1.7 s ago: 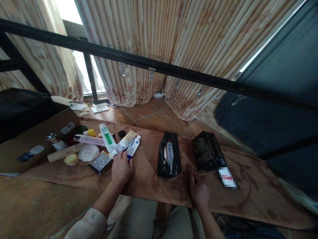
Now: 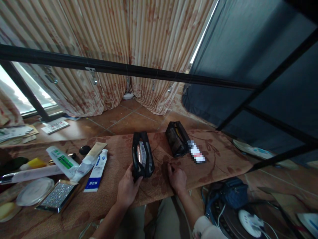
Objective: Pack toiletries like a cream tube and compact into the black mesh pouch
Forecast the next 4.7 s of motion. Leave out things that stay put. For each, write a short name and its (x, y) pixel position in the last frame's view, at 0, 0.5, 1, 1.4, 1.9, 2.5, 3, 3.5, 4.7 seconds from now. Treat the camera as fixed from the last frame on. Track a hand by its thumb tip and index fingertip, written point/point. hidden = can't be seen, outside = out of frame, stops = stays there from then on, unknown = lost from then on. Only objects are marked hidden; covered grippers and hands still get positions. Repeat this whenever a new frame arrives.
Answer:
left hand: (139, 176)/(134, 164) (139, 178)/(133, 164) (139, 178)/(134, 165) (138, 180)/(134, 165) (138, 180)/(135, 166) (139, 179)/(135, 166) (138, 180)/(136, 174) (139, 179)/(139, 179) (138, 179)/(140, 178)
right hand: (169, 165)/(169, 169) (162, 172)/(161, 173) (150, 183)/(149, 183) (143, 184)/(143, 181) (143, 181)/(144, 181) (141, 180)/(142, 186) (143, 182)/(144, 188) (145, 180)/(143, 185) (145, 166)/(143, 171)

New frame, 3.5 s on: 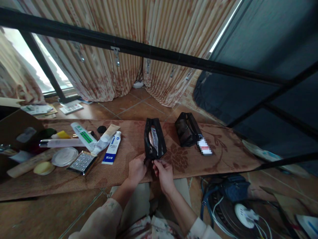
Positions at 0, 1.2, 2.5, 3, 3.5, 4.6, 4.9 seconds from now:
black mesh pouch filled with toiletries: (155, 140) (154, 138) (157, 140) (162, 139) (163, 140) (153, 153) (152, 153)
left hand: (148, 160)/(148, 160) (148, 160)/(149, 159) (151, 167)/(151, 150) unknown
right hand: (155, 160)/(153, 164) (158, 147)/(156, 151) (161, 157)/(160, 153) (166, 158)/(172, 147) (164, 153)/(169, 148) (165, 155)/(164, 154) (165, 157)/(164, 154)

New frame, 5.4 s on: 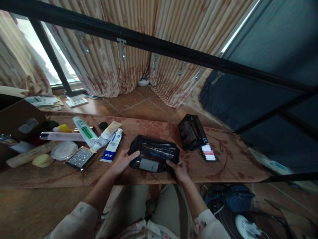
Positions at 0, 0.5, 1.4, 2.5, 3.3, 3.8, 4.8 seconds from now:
black mesh pouch filled with toiletries: (154, 154) (154, 156) (154, 158) (153, 163) (151, 161) (159, 149) hidden
left hand: (139, 153)/(142, 153) (140, 166)/(142, 154) (138, 168)/(140, 153) (132, 169)/(122, 158) (143, 173)/(128, 160) (154, 164)/(144, 146) unknown
right hand: (167, 161)/(168, 152) (165, 163)/(166, 158) (165, 165)/(165, 158) (161, 177)/(164, 165) (161, 180)/(162, 166) (165, 173)/(167, 159) (179, 156)/(180, 152)

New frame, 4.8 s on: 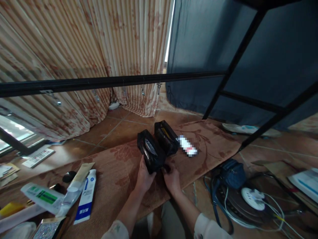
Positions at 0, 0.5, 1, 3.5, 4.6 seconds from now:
empty black mesh pouch: hidden hidden hidden outside (125, 181)
right hand: (164, 168)/(163, 164) (165, 166)/(163, 164) (164, 168)/(162, 166) (159, 177)/(158, 176) (139, 195)/(143, 180)

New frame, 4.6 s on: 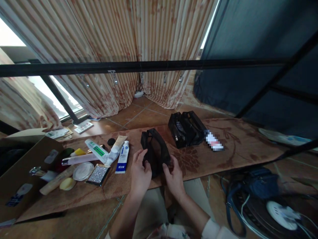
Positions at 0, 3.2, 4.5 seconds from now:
empty black mesh pouch: (156, 151) (152, 152) (153, 145)
right hand: (165, 165)/(168, 155) (161, 164)/(160, 157) (156, 162)/(158, 156)

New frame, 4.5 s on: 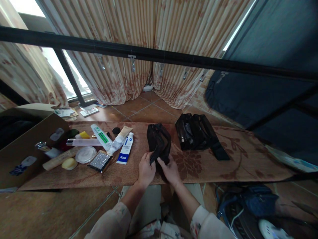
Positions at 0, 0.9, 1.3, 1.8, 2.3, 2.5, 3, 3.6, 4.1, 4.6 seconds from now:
empty black mesh pouch: (159, 142) (158, 144) (158, 144) (157, 145) (153, 145) (153, 144) (155, 146) (153, 147) stops
left hand: (153, 159)/(156, 154) (153, 157)/(154, 156) (155, 158)/(153, 155) (164, 173)/(164, 169) (158, 163)/(160, 164) (159, 163)/(161, 167) (160, 164)/(162, 166) (161, 166)/(164, 167) (161, 165)/(164, 163) (161, 167)/(165, 166)
right hand: (159, 159)/(162, 154) (166, 159)/(162, 154) (162, 160)/(161, 156) (162, 162)/(160, 160) (164, 161)/(160, 158) (165, 160)/(160, 158) (163, 161)/(159, 159) (164, 162)/(160, 160) (165, 163)/(160, 161) (164, 163)/(160, 164)

